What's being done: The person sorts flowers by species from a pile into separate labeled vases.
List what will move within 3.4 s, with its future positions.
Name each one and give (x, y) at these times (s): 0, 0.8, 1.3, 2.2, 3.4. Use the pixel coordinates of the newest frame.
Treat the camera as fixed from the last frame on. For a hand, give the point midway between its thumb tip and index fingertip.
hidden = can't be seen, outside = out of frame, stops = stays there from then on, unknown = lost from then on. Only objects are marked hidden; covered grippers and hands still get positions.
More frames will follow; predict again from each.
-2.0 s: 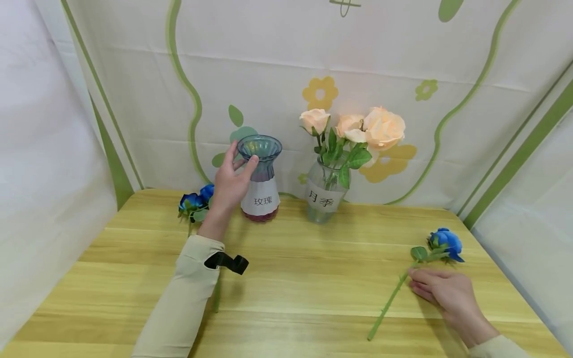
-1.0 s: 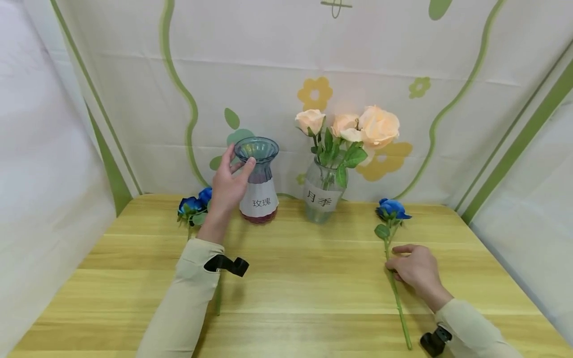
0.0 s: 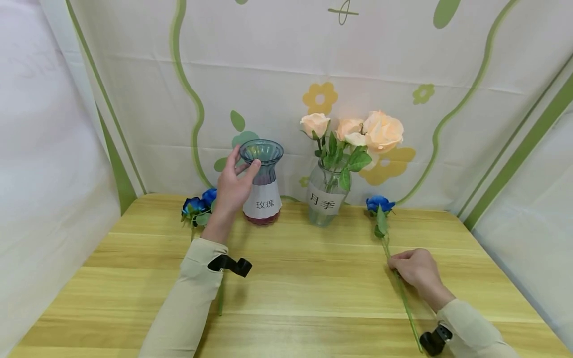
blue rose with green stem: (386, 247) (426, 202) (434, 215) (383, 205) (342, 164)
right hand: (393, 265) (396, 212) (389, 200) (347, 180) (308, 152)

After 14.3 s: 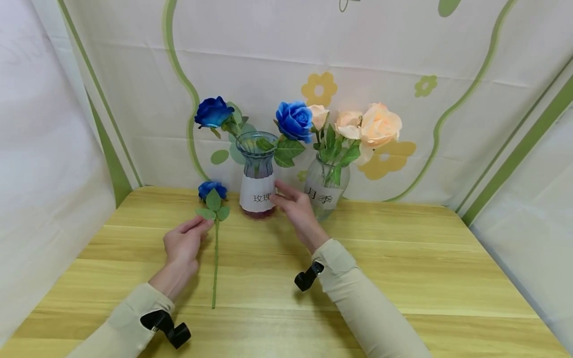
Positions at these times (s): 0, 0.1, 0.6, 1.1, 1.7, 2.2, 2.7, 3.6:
blue rose with green stem: (217, 238) (217, 238) (217, 237) (220, 237) (218, 238) (211, 223) (197, 188) hidden
left hand: (204, 219) (206, 222) (210, 228) (216, 233) (219, 235) (210, 218) (199, 187) unknown

